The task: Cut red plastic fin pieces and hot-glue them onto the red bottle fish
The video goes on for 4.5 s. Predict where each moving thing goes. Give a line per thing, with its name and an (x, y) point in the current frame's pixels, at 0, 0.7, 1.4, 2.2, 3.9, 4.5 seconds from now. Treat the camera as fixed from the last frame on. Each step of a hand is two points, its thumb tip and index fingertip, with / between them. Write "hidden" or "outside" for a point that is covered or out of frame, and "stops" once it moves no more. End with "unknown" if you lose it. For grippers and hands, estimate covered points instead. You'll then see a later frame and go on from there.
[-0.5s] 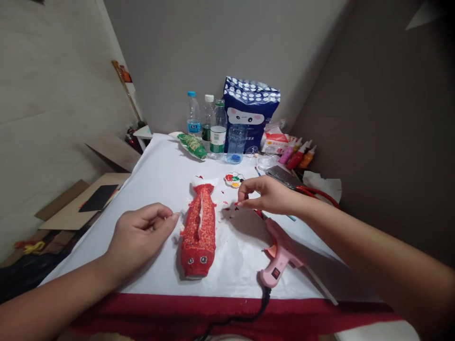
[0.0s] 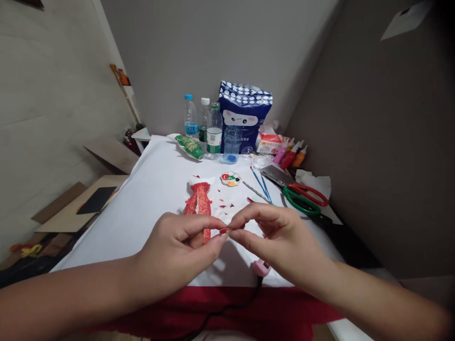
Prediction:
pink hot glue gun: (263, 265) (263, 265) (295, 241) (288, 219) (281, 244) (281, 242)
small red plastic fin piece: (223, 231) (240, 249) (210, 213) stops
left hand: (220, 234)/(226, 235) (228, 251)/(243, 248) (206, 217)/(205, 223) (204, 217)/(210, 216) (204, 220)/(213, 217) (203, 221)/(213, 219)
right hand: (231, 230)/(231, 232) (258, 254)/(252, 245) (289, 264)/(296, 263) (291, 236)/(270, 239) (274, 271)/(265, 259) (272, 267)/(266, 260)

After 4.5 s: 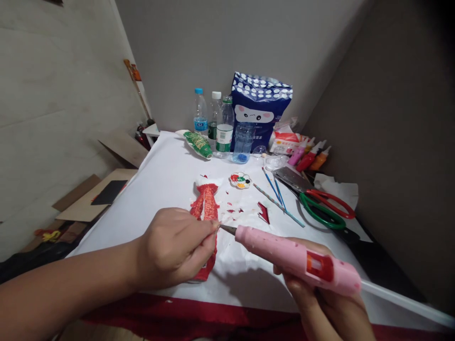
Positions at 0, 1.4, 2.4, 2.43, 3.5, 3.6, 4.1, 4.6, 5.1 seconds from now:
pink hot glue gun: (299, 260) (283, 245) (270, 261) stops
small red plastic fin piece: (218, 224) (219, 232) (240, 228) (239, 224) (218, 233) stops
left hand: (209, 233)/(221, 232) (206, 238)/(222, 240) (191, 232)/(203, 221) (187, 227)/(199, 216) (181, 223)/(197, 205) (182, 223)/(198, 204) (186, 226)/(199, 209) (185, 229)/(200, 216) (184, 233)/(200, 213)
right hand: (289, 295)/(282, 284) (277, 256)/(274, 256) (241, 226)/(242, 225) (241, 224)/(242, 224) (221, 232)/(222, 235) (220, 232)/(222, 234) stops

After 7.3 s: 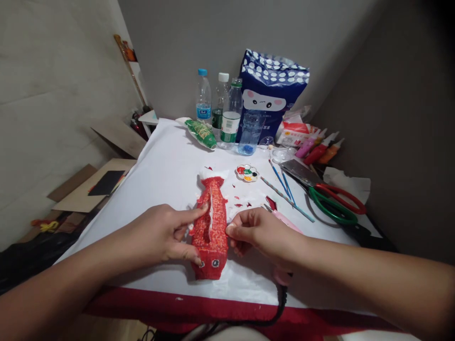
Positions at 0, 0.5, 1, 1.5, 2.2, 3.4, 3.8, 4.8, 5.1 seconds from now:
pink hot glue gun: (286, 227) (286, 227) (286, 227) (286, 227) (286, 227) (293, 252) (301, 262) (141, 225) (147, 218)
left hand: (203, 256)/(208, 211) (203, 254)/(207, 212) (204, 255)/(207, 213) (203, 253)/(206, 211) (203, 253)/(206, 203) (175, 195)/(175, 182) (154, 314)/(173, 255) (128, 243)/(117, 251) (135, 233)/(129, 236)
right hand: (224, 230)/(234, 238) (225, 231)/(234, 238) (225, 230)/(233, 238) (224, 228)/(232, 239) (264, 225)/(272, 236) (298, 295)/(270, 273) outside/(231, 304) (206, 199)/(204, 216) (221, 226)/(197, 228)

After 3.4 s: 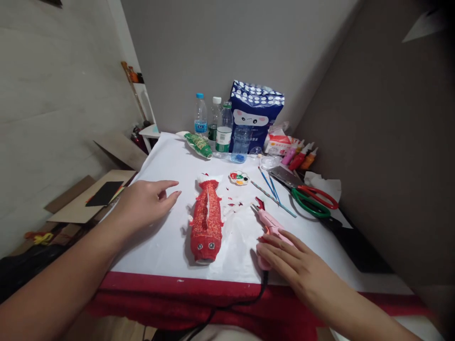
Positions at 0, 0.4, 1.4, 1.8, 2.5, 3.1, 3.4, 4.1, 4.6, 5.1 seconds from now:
red and white bottle fish: (207, 221) (207, 221) (207, 221) (207, 221) (208, 219) (215, 216) (207, 215) (220, 217) (218, 209) (212, 193)
pink hot glue gun: (272, 234) (258, 215) (149, 219) (154, 213) (155, 212) (152, 198) stops
left hand: (178, 193)/(177, 183) (166, 268)/(178, 232) (139, 232)/(127, 242) (144, 225)/(138, 229) (147, 225)/(131, 232) (172, 213)/(167, 213) (201, 216)/(204, 223) (224, 215)/(209, 221) (223, 216)/(225, 214) (213, 200)/(219, 196)
right hand: (276, 267)/(255, 254) (244, 276)/(219, 251) (203, 187)/(201, 199) (214, 211)/(196, 214) (206, 235)/(201, 234) (227, 243)/(206, 240) (213, 250)/(199, 246) (239, 206)/(226, 198) (249, 193)/(246, 202) (248, 211)/(243, 208)

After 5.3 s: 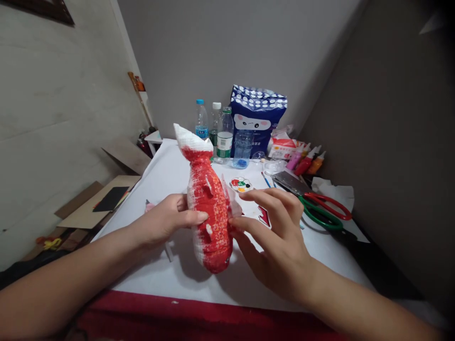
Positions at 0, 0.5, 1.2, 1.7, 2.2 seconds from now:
red and white bottle fish: (209, 205) (198, 190) hidden hidden (157, 152)
left hand: (209, 216)/(218, 207) (202, 205)/(213, 192) unknown
right hand: (243, 226)/(234, 227) (258, 238)/(249, 251) (363, 256)/(358, 256) (355, 261)/(369, 251) (343, 252)/(346, 234)

